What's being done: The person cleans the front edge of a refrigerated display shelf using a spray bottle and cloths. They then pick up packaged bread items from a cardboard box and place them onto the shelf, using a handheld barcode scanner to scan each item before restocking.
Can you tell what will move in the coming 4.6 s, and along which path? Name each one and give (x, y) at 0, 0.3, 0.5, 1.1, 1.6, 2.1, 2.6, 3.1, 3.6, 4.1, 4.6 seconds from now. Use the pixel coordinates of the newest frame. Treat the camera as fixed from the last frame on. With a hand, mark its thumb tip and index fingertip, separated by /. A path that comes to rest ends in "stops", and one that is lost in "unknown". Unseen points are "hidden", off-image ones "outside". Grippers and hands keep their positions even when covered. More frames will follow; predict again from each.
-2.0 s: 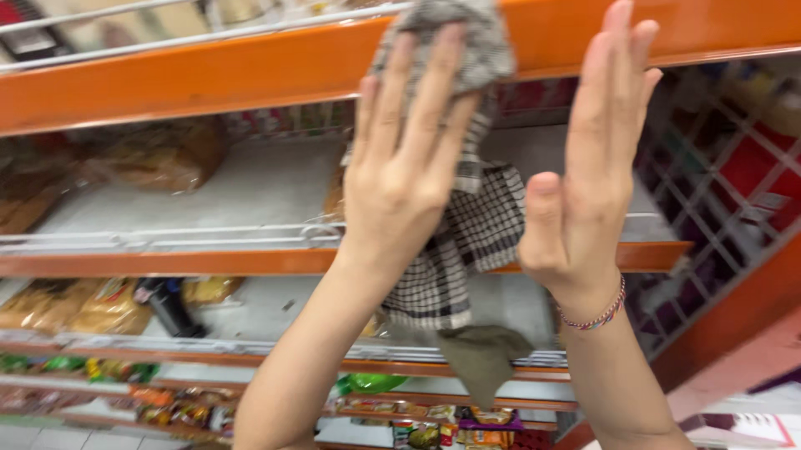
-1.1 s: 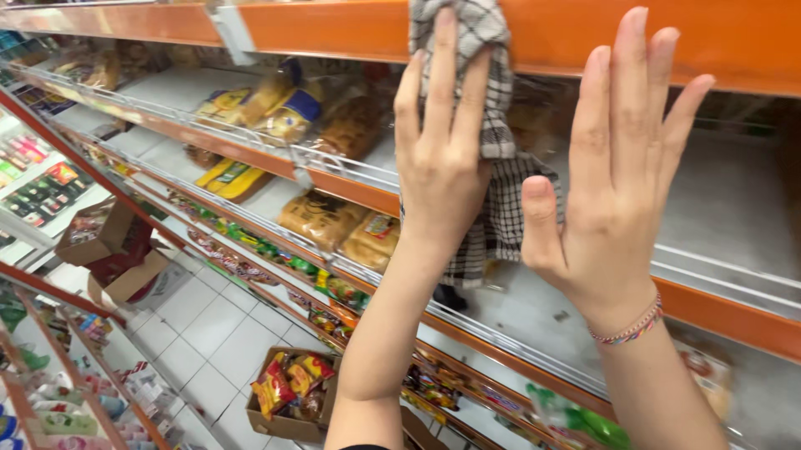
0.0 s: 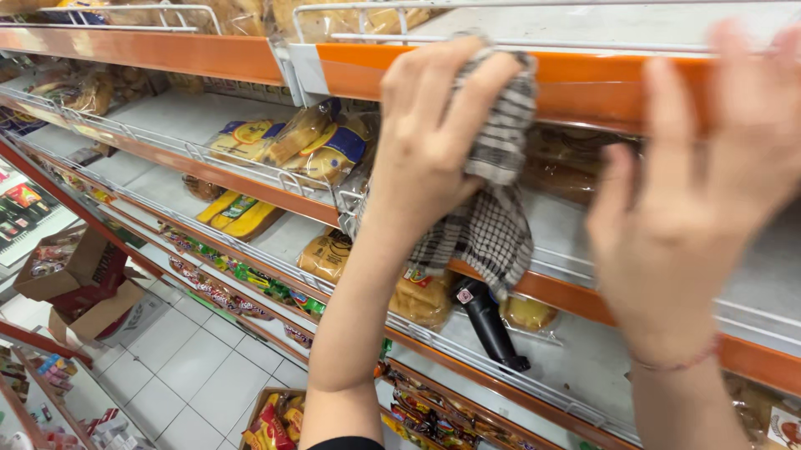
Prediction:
black-and-white checkered cloth: (486, 181) (404, 155) (403, 148) (444, 184) (350, 256) (432, 271) (423, 266) (438, 279) (455, 272) (465, 288) (651, 362)
left hand: (497, 130)/(501, 62) (392, 91)/(367, 40) (397, 104)/(363, 49) (420, 133)/(426, 86) (376, 252)/(331, 207) (434, 251)/(413, 211) (414, 242)/(395, 202) (444, 254)/(452, 241) (474, 290)/(473, 258) (489, 284)/(506, 265) (724, 385)/(780, 385)
right hand: (622, 171)/(657, 90) (515, 168)/(521, 90) (521, 160)/(525, 89) (556, 167)/(561, 103) (549, 216)/(567, 147) (515, 294)/(509, 252) (518, 278)/(504, 252) (509, 280)/(501, 268) (507, 288)/(500, 266) (519, 307)/(511, 283) outside

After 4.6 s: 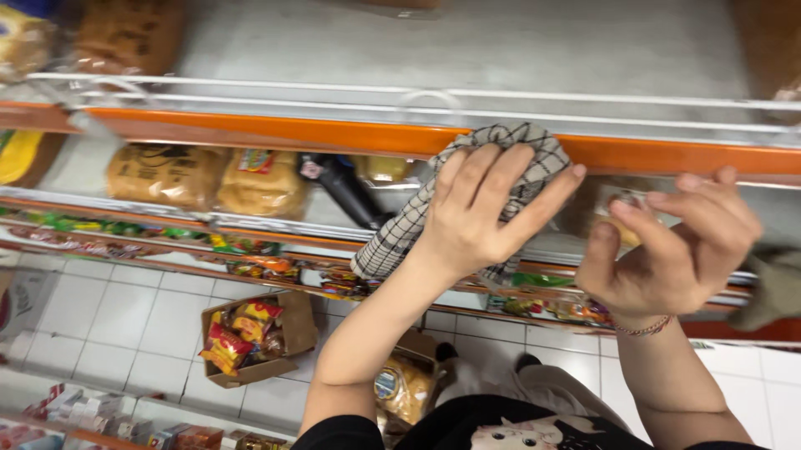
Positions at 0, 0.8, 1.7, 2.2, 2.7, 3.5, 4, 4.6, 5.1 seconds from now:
black-and-white checkered cloth: (469, 194) outside outside outside outside (662, 315) (650, 290) (737, 309) outside
olive green cloth: (770, 290) (770, 290) (770, 290) (770, 290) (760, 282) (745, 270) (791, 271) outside (794, 240)
left hand: (540, 187)/(580, 166) outside outside outside outside (672, 322)/(658, 298) (657, 303)/(697, 288) (753, 331)/outside outside
right hand: (608, 222)/(613, 206) outside outside outside outside outside outside outside outside

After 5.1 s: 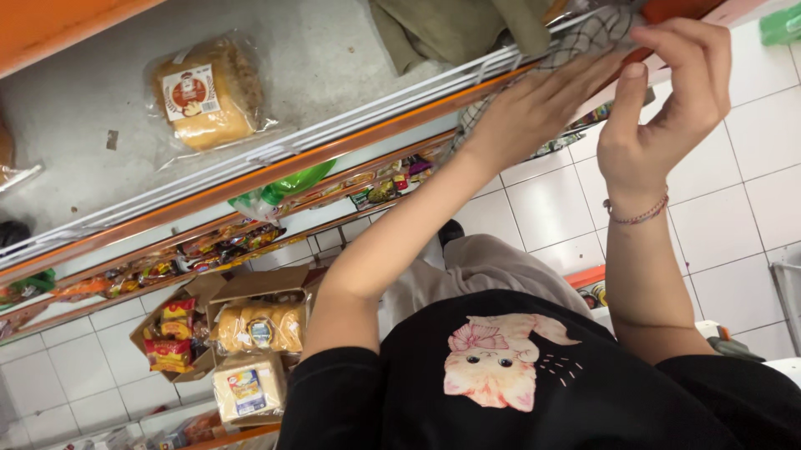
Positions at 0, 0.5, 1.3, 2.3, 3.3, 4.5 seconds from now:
black-and-white checkered cloth: (551, 69) (465, 115) (384, 134) (428, 137) (238, 211) outside
left hand: (560, 96)/(604, 56) (491, 126)/(515, 90) (412, 173)/(410, 138) (439, 154)/(447, 125) (269, 210)/(247, 194) outside
right hand: (632, 69)/(631, 47) (597, 98)/(589, 77) (535, 120)/(526, 87) (521, 130)/(509, 106) (333, 221)/(308, 206) (16, 310)/outside

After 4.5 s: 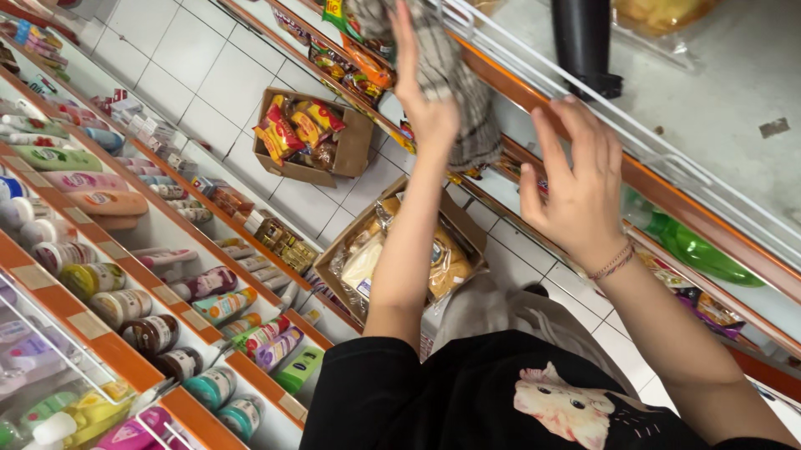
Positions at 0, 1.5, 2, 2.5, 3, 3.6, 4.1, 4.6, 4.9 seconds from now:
black-and-white checkered cloth: (441, 75) (397, 23) (452, 65) (586, 177) (680, 225) (785, 313) outside outside outside
left hand: (437, 69)/(405, 11) (414, 39)/(399, 5) (467, 88)/(469, 58) (611, 211)/(625, 199) (678, 252)/(712, 247) (799, 350)/outside outside outside outside
right hand: (532, 168)/(541, 117) (513, 167)/(526, 118) (512, 164)/(524, 113) (621, 249)/(628, 221) (768, 335)/(791, 322) outside outside outside outside

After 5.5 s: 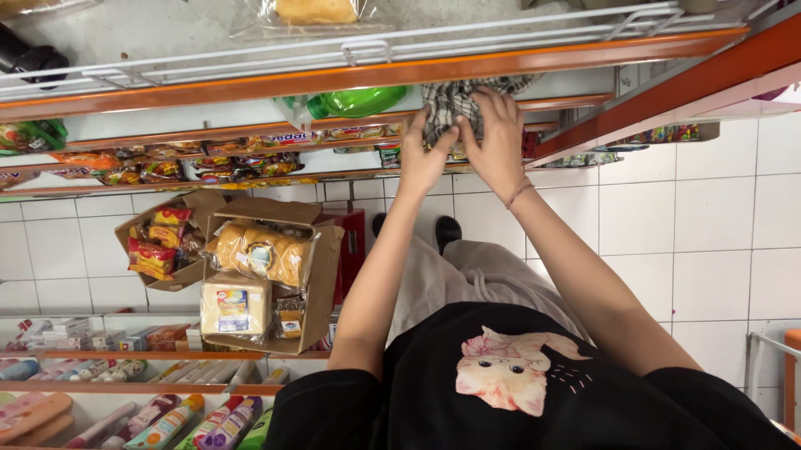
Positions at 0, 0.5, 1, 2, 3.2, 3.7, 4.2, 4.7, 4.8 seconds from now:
black-and-white checkered cloth: (461, 106) (457, 104) (410, 95) stops
olive green cloth: outside outside outside (464, 160) (466, 102) (457, 84) (502, 125) stops
pack of white sliced bread: (234, 309) (234, 309) (234, 309) (234, 309) (234, 309) (234, 309) (234, 309) (260, 313) (259, 314)
left hand: (452, 128)/(426, 106) (433, 121)/(418, 124) (466, 163)/(439, 153) (464, 174)/(461, 153) (440, 127)/(426, 93) (425, 138)/(403, 95) (304, 276)/(279, 268) (249, 328)/(238, 351) (244, 332)/(233, 348)
right hand: (461, 122)/(471, 99) (496, 127)/(506, 110) outside (537, 148)/(513, 144) (490, 103)/(498, 84) (444, 134)/(450, 90) (310, 249)/(284, 224) (253, 319)/(234, 296) (252, 318)/(246, 300)

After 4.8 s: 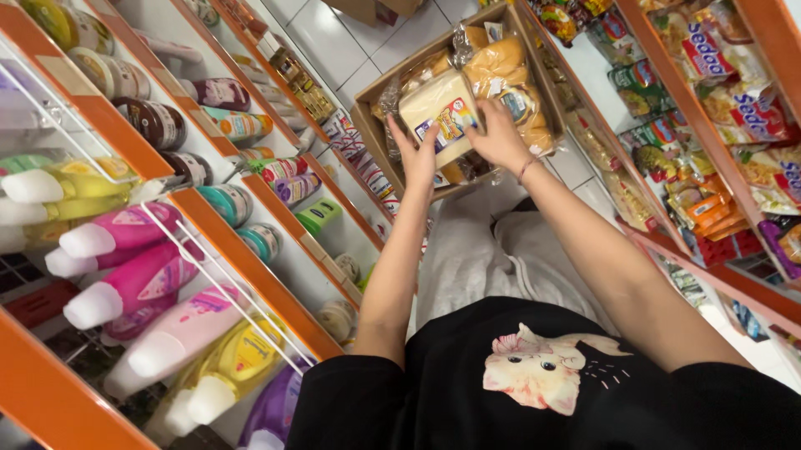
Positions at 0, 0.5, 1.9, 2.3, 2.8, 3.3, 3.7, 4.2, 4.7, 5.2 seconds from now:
pack of white sliced bread: (441, 115) (473, 82) outside outside outside outside outside outside outside hidden
left hand: (435, 124)/(391, 113) (445, 110)/(439, 86) outside outside outside outside outside (791, 309)/outside outside unknown
right hand: (462, 126)/(473, 101) (492, 131)/(498, 69) outside outside outside outside outside outside unknown

